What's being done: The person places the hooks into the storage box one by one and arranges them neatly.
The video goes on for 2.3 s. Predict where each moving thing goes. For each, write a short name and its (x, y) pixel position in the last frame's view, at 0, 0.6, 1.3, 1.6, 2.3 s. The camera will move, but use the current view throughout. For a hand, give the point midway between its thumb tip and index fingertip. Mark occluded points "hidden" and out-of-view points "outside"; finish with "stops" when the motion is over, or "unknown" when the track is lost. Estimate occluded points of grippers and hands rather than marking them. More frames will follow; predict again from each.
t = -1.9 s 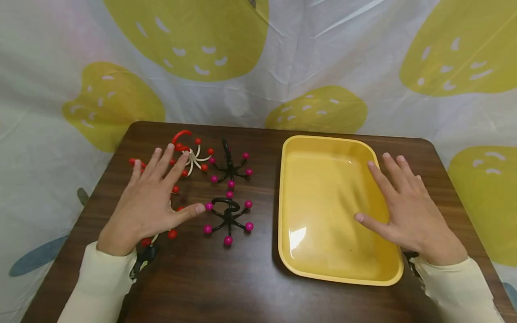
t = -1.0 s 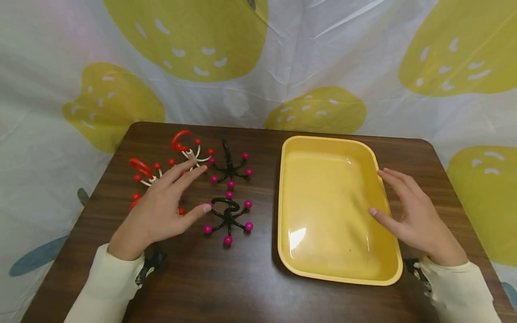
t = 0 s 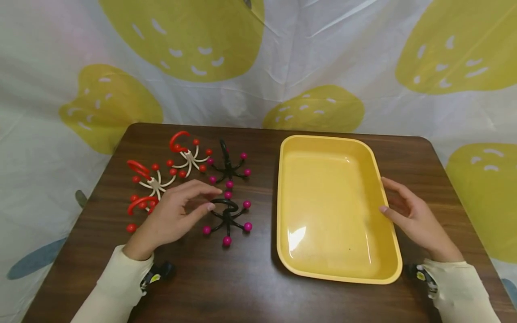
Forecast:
left hand: (223, 198) (230, 200) (233, 200) (234, 201) (238, 194)

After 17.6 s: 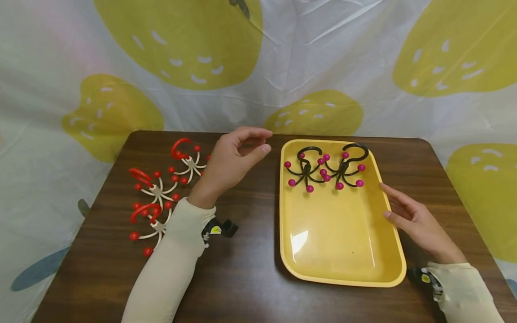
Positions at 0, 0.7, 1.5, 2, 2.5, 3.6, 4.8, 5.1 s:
red and cream hook: (158, 226) (158, 226) (158, 226) (158, 226) (158, 225) (165, 215) (195, 194) (209, 187)
left hand: (273, 143) (215, 157) (165, 184) (161, 196) (162, 201) (164, 193) (197, 171) (212, 166)

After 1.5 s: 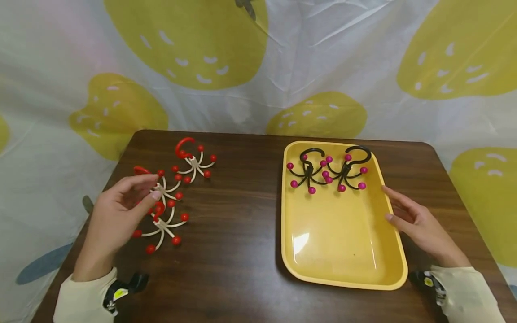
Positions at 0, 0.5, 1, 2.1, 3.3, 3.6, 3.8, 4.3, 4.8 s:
red and cream hook: (161, 223) (161, 223) (161, 223) (169, 214) (199, 193) (212, 186) (222, 184) (257, 181) (286, 187)
left hand: (168, 183) (164, 195) (164, 200) (167, 192) (200, 170) (215, 165) (226, 162) (267, 159) (299, 163)

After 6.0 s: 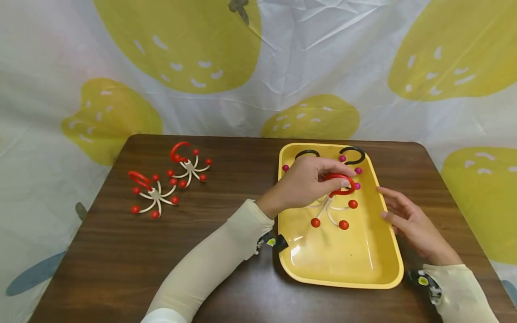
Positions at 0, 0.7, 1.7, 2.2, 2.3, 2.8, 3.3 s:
red and cream hook: (330, 198) (347, 200) stops
left hand: (349, 179) (367, 180) (369, 184) (365, 177) (364, 175) (351, 170) (325, 163)

